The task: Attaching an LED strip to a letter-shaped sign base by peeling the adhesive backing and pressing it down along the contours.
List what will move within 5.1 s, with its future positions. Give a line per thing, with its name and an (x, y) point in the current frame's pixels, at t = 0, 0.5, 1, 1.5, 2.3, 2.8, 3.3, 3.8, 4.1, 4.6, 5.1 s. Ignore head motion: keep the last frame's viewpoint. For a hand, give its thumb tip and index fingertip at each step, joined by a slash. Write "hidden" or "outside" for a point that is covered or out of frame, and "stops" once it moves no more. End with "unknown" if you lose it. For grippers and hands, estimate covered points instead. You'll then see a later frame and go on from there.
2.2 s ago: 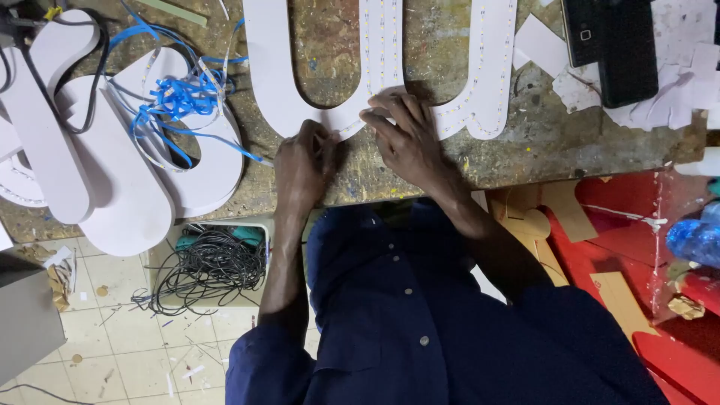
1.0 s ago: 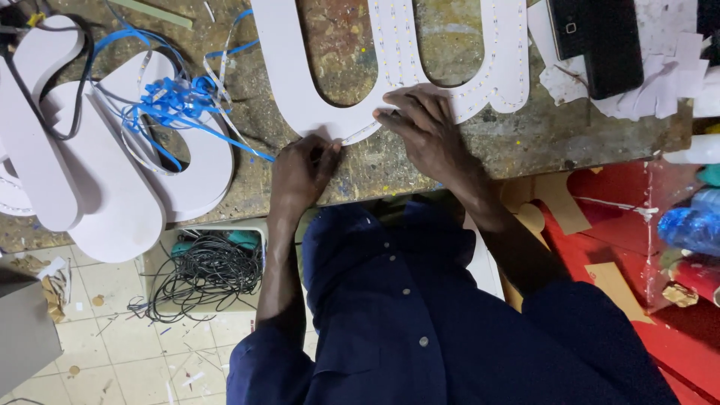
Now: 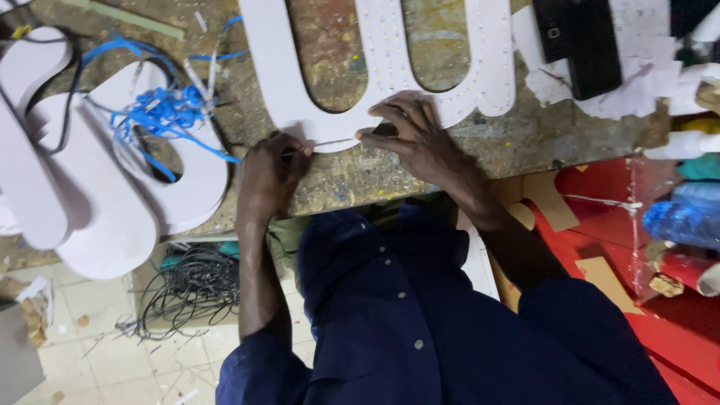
right hand: (399, 134)/(362, 138) (402, 133)/(363, 136) (399, 131)/(364, 133) (399, 135)/(359, 140) (401, 132)/(372, 133) (407, 134)/(395, 142) (409, 134)/(400, 143) (411, 133)/(401, 142) (409, 132)/(400, 140) stops

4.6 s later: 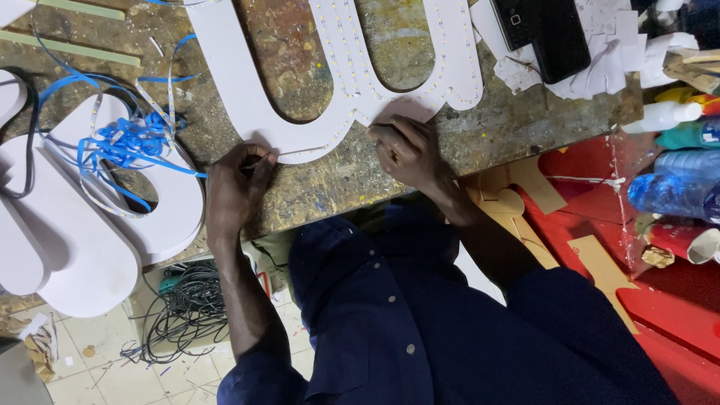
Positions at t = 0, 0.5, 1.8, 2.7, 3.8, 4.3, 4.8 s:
white LED strip: (283, 153) (284, 153) (284, 153) (284, 150) (242, 133) stops
left hand: (276, 156)/(273, 158) (278, 157)/(274, 160) (279, 155)/(274, 157) (275, 153)/(264, 148) (248, 136)/(216, 122) (248, 141)/(208, 115) (237, 144)/(208, 114)
right hand: (383, 133)/(372, 138) (383, 132)/(371, 138) (382, 131)/(371, 138) (384, 130)/(371, 136) (434, 107)/(429, 105) (440, 102)/(435, 101) (444, 107)/(434, 106)

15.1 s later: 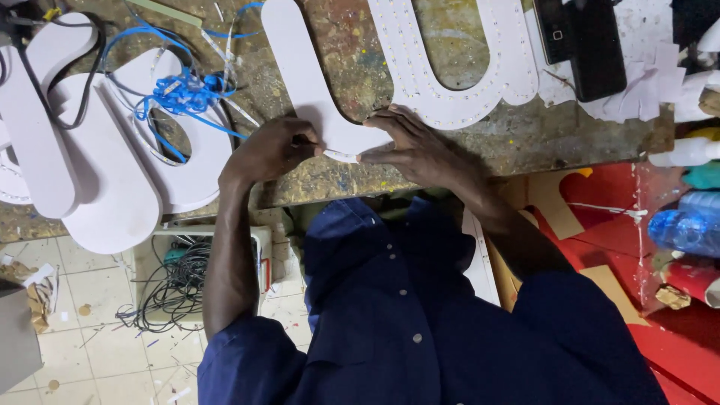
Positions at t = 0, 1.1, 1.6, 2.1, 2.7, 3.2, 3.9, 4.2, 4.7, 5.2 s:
white m-shaped sign base: (409, 68) (415, 71) (419, 75) (417, 73) (416, 71) (413, 73) (425, 77) (421, 79) (426, 79) (435, 42)
white LED strip: (330, 152) (283, 131) (342, 165) (322, 138) (316, 126) (311, 117) (324, 122) (310, 107) (299, 101) (289, 136)
tangled blue adhesive backing: (186, 92) (176, 86) (164, 84) (164, 84) (168, 86) (171, 84) (188, 88) (191, 85) (188, 86) (188, 121)
left hand: (318, 154)/(317, 148) (155, 63)/(164, 63) (338, 174)/(339, 157) (312, 124)/(300, 128) (315, 116)/(296, 109) (305, 103)/(291, 92) (317, 109)/(311, 100) (304, 91)/(295, 86) (284, 87)/(285, 82) (278, 126)/(267, 119)
right hand: (384, 156)/(363, 160) (367, 177)/(369, 172) (364, 176)/(360, 168) (373, 175)/(349, 166) (340, 174)/(343, 160) (332, 168)/(330, 151) (351, 182)/(343, 152) (337, 185)/(340, 151) (345, 173)/(337, 161) (359, 183)/(362, 179)

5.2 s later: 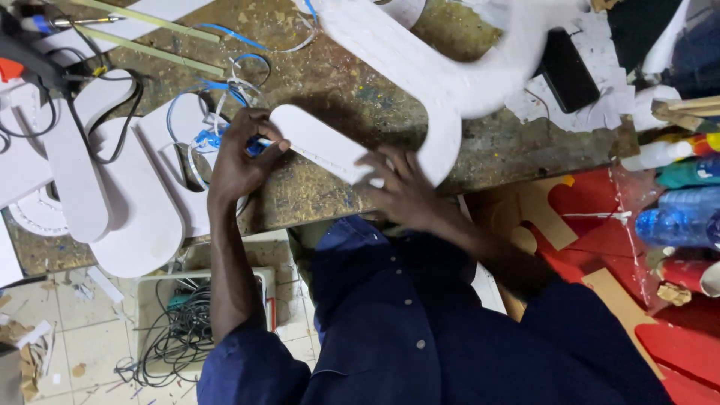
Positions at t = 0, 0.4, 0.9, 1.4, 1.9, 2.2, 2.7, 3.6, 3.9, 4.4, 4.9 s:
white m-shaped sign base: (419, 70) (374, 46) (376, 44) (381, 40) (381, 40) (381, 40) (381, 40) (376, 37) stops
white LED strip: (299, 153) (315, 154) (270, 132) (348, 146) (367, 136) (359, 134) (322, 123) (308, 132) (304, 138) (307, 142) (294, 142)
tangled blue adhesive backing: (216, 139) (226, 141) (164, 110) (161, 120) stops
left hand: (290, 144)/(280, 139) (307, 159)/(294, 162) (117, 66)/(124, 71) (339, 153)/(335, 131) (352, 141)/(348, 136) (346, 137)/(347, 138) (300, 128)/(299, 135) (300, 126)/(299, 125) (293, 135)/(293, 131) (290, 145)/(291, 137) (298, 145)/(293, 132)
right hand: (363, 192)/(365, 189) (397, 156)/(374, 126) (389, 154)/(371, 120) (386, 154)/(381, 126) (401, 143)/(401, 135) (404, 141)/(402, 138) (403, 144)/(396, 145) (377, 152)/(374, 143) (350, 149)/(350, 144) (344, 146)/(334, 139) (319, 153)/(305, 145)

